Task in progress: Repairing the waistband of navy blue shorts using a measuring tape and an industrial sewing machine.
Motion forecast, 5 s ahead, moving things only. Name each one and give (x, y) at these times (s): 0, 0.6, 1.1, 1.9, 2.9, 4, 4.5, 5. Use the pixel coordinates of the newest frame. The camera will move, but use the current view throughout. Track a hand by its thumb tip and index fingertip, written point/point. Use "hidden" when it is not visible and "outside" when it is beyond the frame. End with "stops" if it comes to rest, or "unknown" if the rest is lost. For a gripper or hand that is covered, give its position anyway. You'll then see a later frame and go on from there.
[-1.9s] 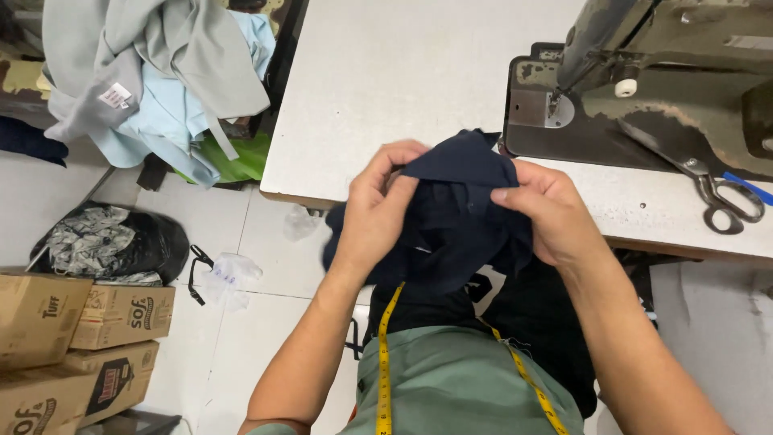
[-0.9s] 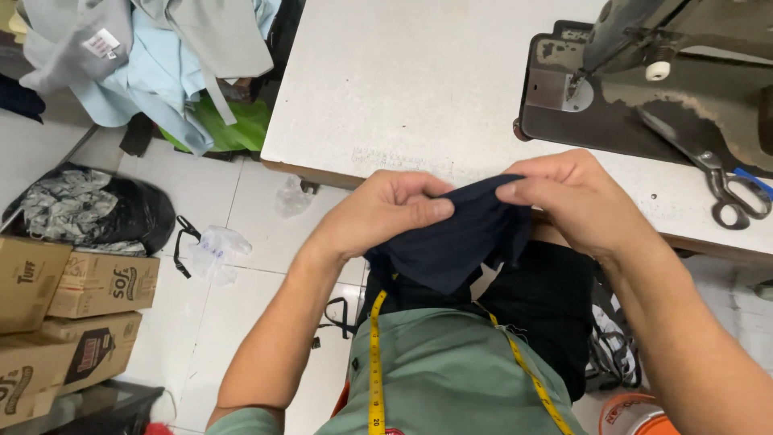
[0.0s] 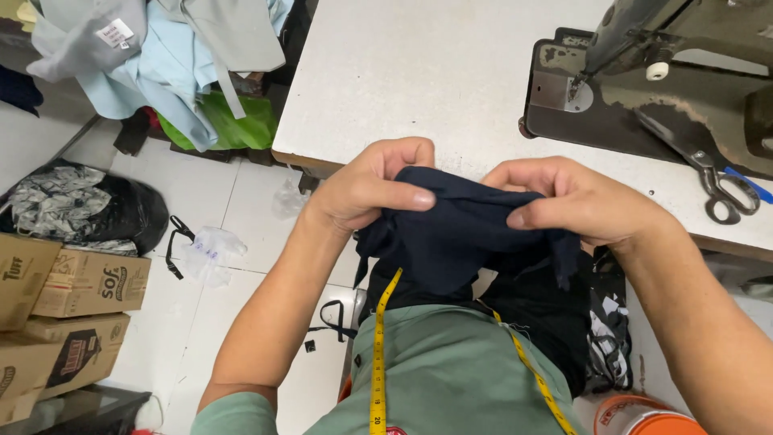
navy blue shorts: (461, 232) (390, 236) (371, 22) (473, 66) (506, 54) (499, 43) stops
left hand: (435, 199)/(419, 188) (334, 202)/(338, 170) (465, 49)/(490, 44) (552, 91)/(551, 81) (550, 106)/(559, 112) (573, 90)/(580, 80) (553, 75)/(566, 84) (556, 77)/(548, 78)
right hand: (505, 217)/(488, 208) (381, 204)/(376, 202) (491, 114)/(505, 90) (534, 144)/(543, 116) (561, 155)/(575, 113) (575, 115)/(589, 127) (599, 92)/(611, 101) (591, 98)/(600, 112)

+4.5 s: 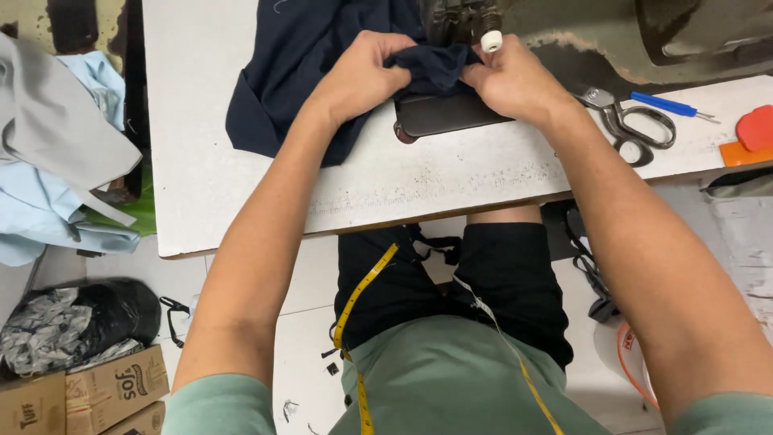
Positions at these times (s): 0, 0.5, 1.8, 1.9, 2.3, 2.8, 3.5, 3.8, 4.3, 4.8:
navy blue shorts: (320, 63) (324, 61) (334, 73) (342, 78) (345, 81) (352, 86) (340, 96) stops
left hand: (403, 74)/(422, 79) (412, 73)/(399, 81) (428, 81)/(431, 109) (441, 111)/(429, 97) (457, 101)/(431, 48) (459, 108)/(430, 47) (457, 99)/(431, 50) (445, 93)/(424, 53) (447, 109)/(446, 81) (454, 117)/(424, 68)
right hand: (464, 71)/(478, 78) (456, 82)/(468, 97) (484, 107)/(463, 114) (485, 104)/(467, 99) (457, 56)/(453, 49) (525, 36)/(516, 25) (468, 59)/(483, 58) (459, 53)/(459, 44) (459, 62)/(485, 74) (451, 58)/(445, 48)

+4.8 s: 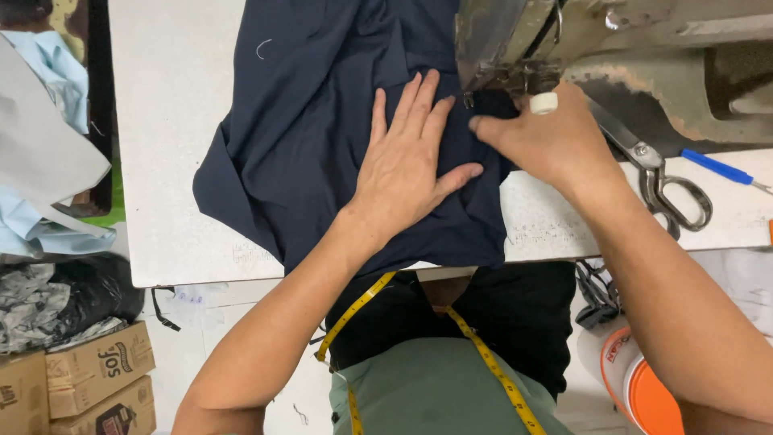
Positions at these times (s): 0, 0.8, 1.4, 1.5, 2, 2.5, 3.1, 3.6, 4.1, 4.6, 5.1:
navy blue shorts: (348, 135) (349, 146) (388, 159) (395, 165) (417, 173) (388, 155) (357, 143) (345, 137) (346, 136) (340, 134) (372, 139)
left hand: (478, 167)/(449, 106) (485, 176)/(456, 105) (376, 126)/(304, 80) (374, 129)/(337, 106) (450, 136)/(426, 101) (368, 100)/(342, 60) (450, 146)/(437, 90) (461, 165)/(468, 122) (455, 181)/(470, 135) (436, 143)/(470, 128) (442, 96)/(435, 90)
right hand: (486, 105)/(479, 89) (482, 128)/(501, 107) (487, 142)/(553, 132) (488, 140)/(515, 108) (482, 163)/(478, 141) (468, 148)/(465, 127) (476, 154)/(472, 124) (484, 155)/(474, 139) (491, 149)/(484, 126) (491, 187)/(456, 129) (511, 106)/(519, 106)

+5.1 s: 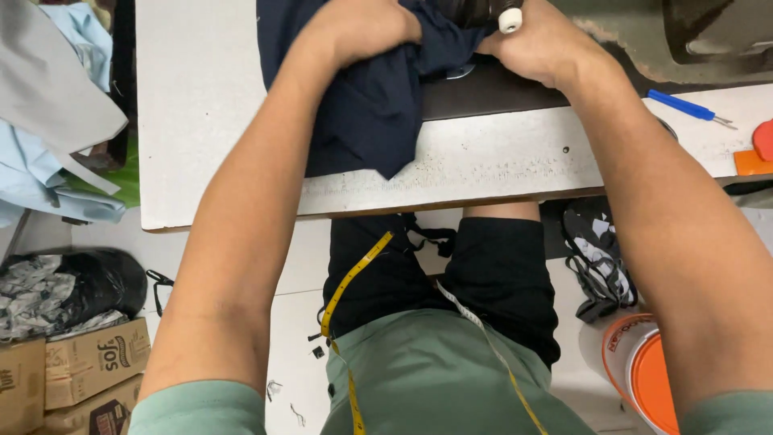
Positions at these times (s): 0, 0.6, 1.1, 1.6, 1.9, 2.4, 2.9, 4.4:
navy blue shorts: (365, 82) (343, 83) (339, 70) (345, 78) (344, 77) (344, 72) (347, 74) (338, 64)
left hand: (426, 37)/(420, 32) (445, 125)/(440, 118) (445, 115)/(458, 80) (446, 115)/(459, 80) (447, 113)/(460, 79) (448, 110)/(461, 76) (449, 109)/(460, 75) (455, 157)/(450, 86)
right hand: (488, 47)/(496, 48) (499, 117)/(454, 95) (482, 102)/(460, 89) (469, 40)/(485, 62) (470, 41)/(477, 47) unknown

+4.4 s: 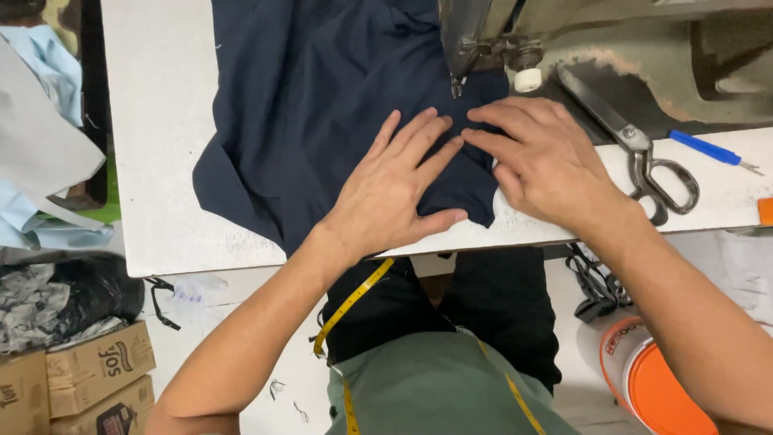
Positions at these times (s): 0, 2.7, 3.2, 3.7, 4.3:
navy blue shorts: (338, 115) (339, 91) (343, 81) (288, 42) (235, 95)
left hand: (465, 217)/(461, 141) (467, 183)/(469, 118) (459, 20)/(436, 1) outside (268, 3)/(264, 3)

